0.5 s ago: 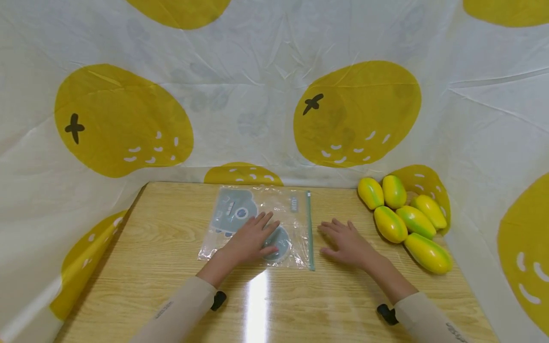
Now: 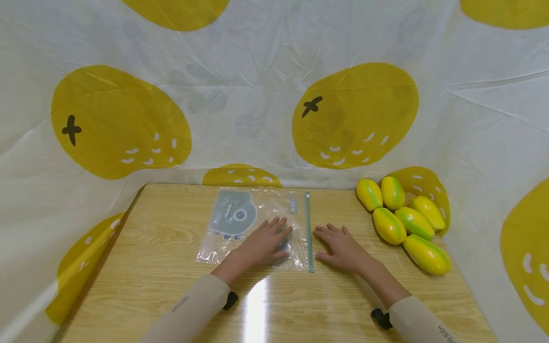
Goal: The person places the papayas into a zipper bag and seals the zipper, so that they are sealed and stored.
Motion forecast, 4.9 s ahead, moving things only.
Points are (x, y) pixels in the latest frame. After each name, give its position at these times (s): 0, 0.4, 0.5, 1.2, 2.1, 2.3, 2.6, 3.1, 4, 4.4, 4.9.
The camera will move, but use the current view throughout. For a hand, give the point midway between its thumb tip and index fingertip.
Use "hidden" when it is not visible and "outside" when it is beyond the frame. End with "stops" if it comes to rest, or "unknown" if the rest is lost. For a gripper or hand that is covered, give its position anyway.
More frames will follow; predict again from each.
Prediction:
left hand: (296, 243) (302, 248) (302, 248) (301, 250) (303, 247) (303, 245) (304, 243) (308, 242) (307, 241) (308, 240) (311, 239)

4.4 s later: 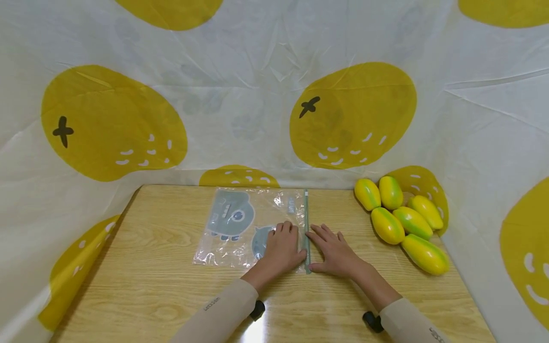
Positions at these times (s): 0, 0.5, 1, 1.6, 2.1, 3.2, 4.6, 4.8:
right hand: (313, 250) (313, 250) (314, 251) (313, 250) (312, 250) (312, 250) (313, 229) (312, 227)

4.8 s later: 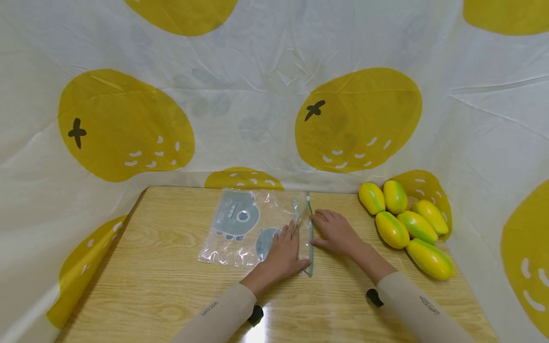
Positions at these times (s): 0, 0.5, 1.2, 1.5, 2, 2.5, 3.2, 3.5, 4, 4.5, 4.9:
right hand: (316, 229) (316, 231) (316, 232) (316, 232) (316, 232) (315, 233) (315, 234) (317, 232) (346, 223) (382, 217) (387, 222)

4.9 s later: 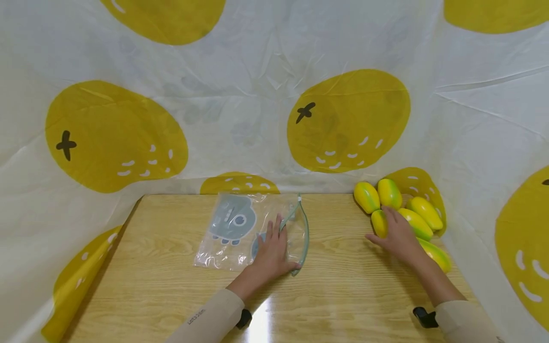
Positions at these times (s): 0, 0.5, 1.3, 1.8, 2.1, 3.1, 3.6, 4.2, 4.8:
yellow-green papaya: (386, 227) (384, 228) (375, 230) (369, 226) (358, 224) (315, 226) (307, 226) (298, 223) (292, 220)
right hand: (382, 221) (380, 225) (379, 229) (375, 227) (364, 224) (325, 227) (317, 226) (309, 224) (308, 222)

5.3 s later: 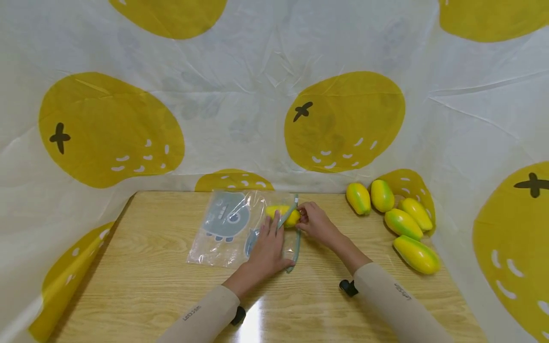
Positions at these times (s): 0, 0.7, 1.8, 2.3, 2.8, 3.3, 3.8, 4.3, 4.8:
yellow-green papaya: (417, 255) (417, 255) (417, 255) (417, 255) (417, 255) (413, 253) (414, 254) (398, 242) (363, 230)
right hand: (303, 219) (298, 215) (347, 213) (388, 221) (421, 243) (423, 252) (424, 255) (406, 245) (372, 230)

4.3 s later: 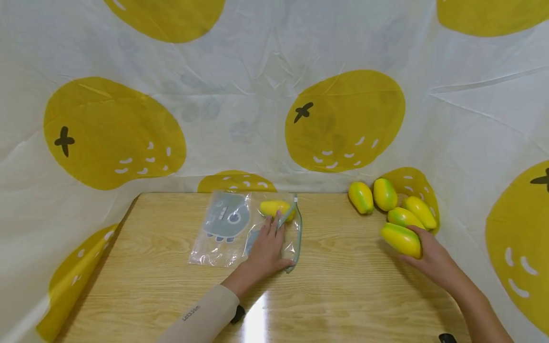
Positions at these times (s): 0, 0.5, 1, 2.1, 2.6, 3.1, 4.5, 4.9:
yellow-green papaya: (401, 240) (366, 228) (333, 222) (304, 225) (299, 222) (291, 220) (277, 210) (278, 211)
right hand: (410, 243) (375, 228) (342, 223) (317, 223) (311, 224) (306, 221) (304, 217) (315, 216)

